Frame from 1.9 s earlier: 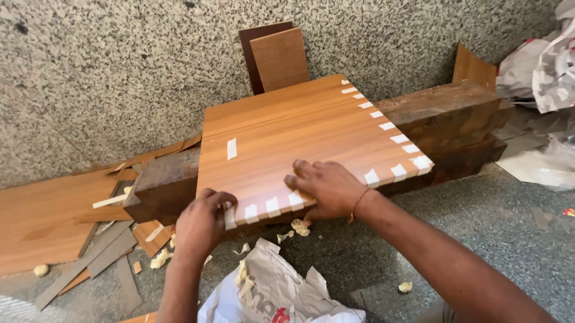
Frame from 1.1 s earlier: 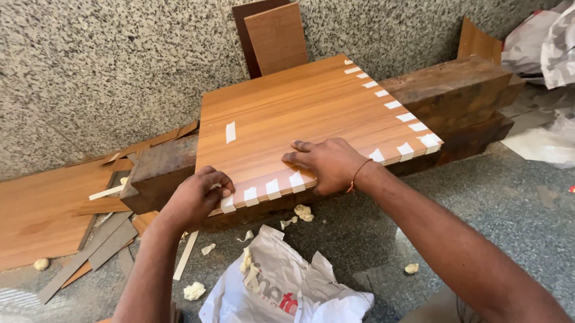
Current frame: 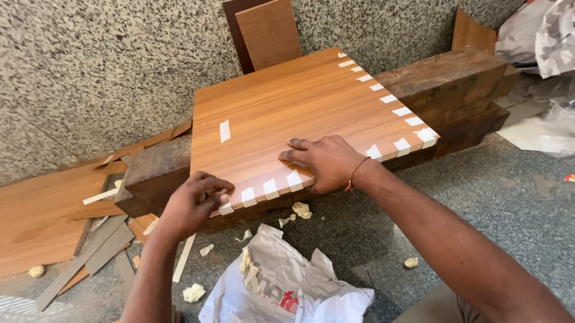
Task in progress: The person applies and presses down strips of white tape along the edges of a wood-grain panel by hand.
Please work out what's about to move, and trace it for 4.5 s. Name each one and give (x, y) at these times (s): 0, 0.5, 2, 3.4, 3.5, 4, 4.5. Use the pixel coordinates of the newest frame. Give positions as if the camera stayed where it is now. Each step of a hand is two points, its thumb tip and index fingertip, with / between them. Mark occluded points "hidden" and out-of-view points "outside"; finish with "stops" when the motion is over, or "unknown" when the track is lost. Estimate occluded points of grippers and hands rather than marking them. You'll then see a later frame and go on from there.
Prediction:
left hand: (224, 197)/(225, 188) (220, 200)/(218, 196) (215, 213)/(216, 217) (217, 214)/(217, 213) (216, 214)/(217, 213) (215, 213)/(215, 215) (211, 212)/(214, 218)

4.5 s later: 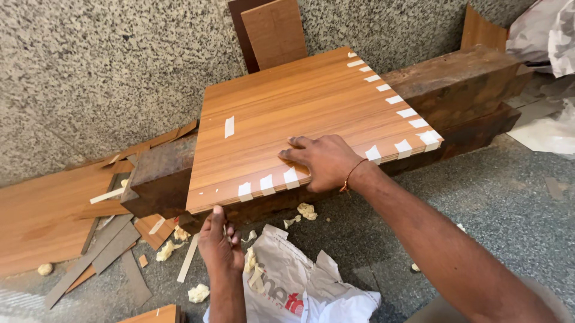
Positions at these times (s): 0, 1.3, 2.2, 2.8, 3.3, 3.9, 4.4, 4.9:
white tape strip: (244, 191) (244, 191) (244, 191) (246, 195) (243, 196) (243, 197) (246, 208) hidden
left hand: (217, 210)/(220, 216) (228, 212)/(228, 214) (236, 188)/(241, 192) (252, 187)/(250, 185) (248, 187)/(247, 187) (245, 187)/(243, 187) (250, 219)/(249, 211) (276, 227)/(273, 240)

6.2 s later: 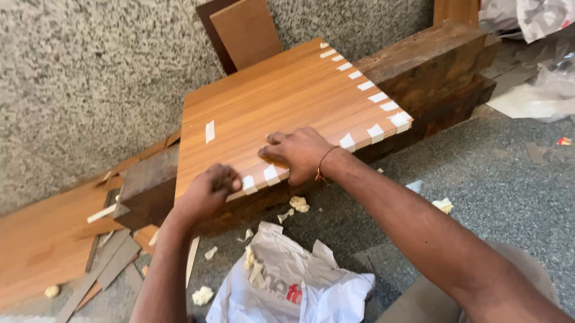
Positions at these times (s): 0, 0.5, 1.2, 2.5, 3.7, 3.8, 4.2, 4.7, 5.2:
white tape strip: (249, 184) (248, 185) hidden (255, 212) hidden hidden hidden hidden hidden
white tape strip: (270, 174) (270, 174) (270, 174) (270, 174) (270, 174) (270, 174) (263, 179) (264, 178) (269, 189)
left hand: (243, 184)/(244, 180) (243, 175)/(245, 175) (243, 197)/(245, 189) (247, 228)/(251, 218) (256, 172)/(260, 173) (256, 174)/(258, 171) (259, 168)/(260, 166) (256, 168)/(258, 171) (273, 203)/(272, 196)
right hand: (294, 177)/(262, 151) (290, 183)/(261, 153) (290, 178)/(261, 153) (338, 159)/(309, 130) stops

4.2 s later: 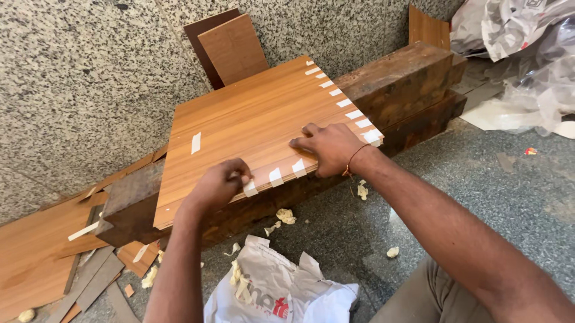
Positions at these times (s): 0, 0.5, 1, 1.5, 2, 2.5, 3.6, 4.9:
white tape strip: (250, 188) (250, 186) (257, 198) hidden hidden hidden hidden hidden
white tape strip: (276, 177) (276, 177) (276, 177) (276, 177) (276, 177) (275, 181) (276, 179) (281, 227)
left hand: (247, 178)/(247, 176) (244, 178)/(246, 181) (261, 213)/(260, 205) (260, 242)/(255, 255) (267, 170)/(274, 164) (265, 170)/(275, 170) (270, 173)/(270, 171) (276, 205)/(275, 214)

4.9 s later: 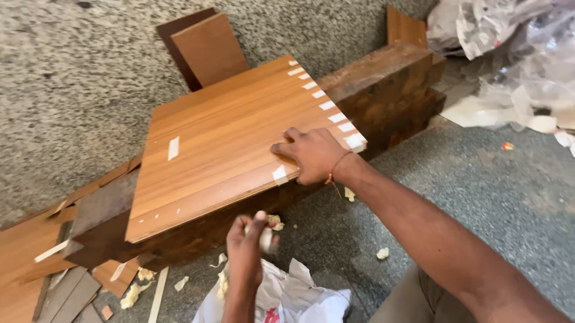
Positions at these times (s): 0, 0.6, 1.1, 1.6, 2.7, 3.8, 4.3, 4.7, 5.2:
white tape strip: (267, 238) (269, 221) (268, 220) (272, 214) (278, 208) (271, 193) hidden hidden hidden
left hand: (260, 215)/(260, 224) (255, 202)/(257, 198) (259, 201)/(258, 198) (262, 201)/(263, 201) (264, 205)/(257, 190) (252, 184)/(255, 174) (245, 183)/(251, 174) (248, 183)/(251, 172) (247, 183)/(254, 167)

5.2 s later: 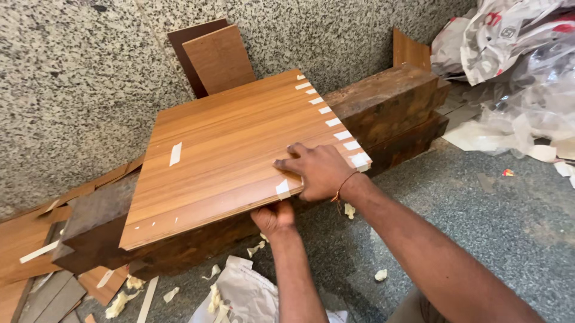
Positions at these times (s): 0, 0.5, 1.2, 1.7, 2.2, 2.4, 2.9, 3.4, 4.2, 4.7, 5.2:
white tape strip: hidden hidden hidden hidden (275, 203) (272, 204) (273, 213) (271, 229) (263, 209) stops
left hand: (249, 193)/(257, 177) (249, 193)/(254, 178) (250, 193)/(252, 183) (251, 193)/(253, 182) (255, 193)/(254, 186) (257, 194)/(252, 189) (260, 200)/(261, 196) (256, 212)/(256, 212) (250, 204)/(246, 193) stops

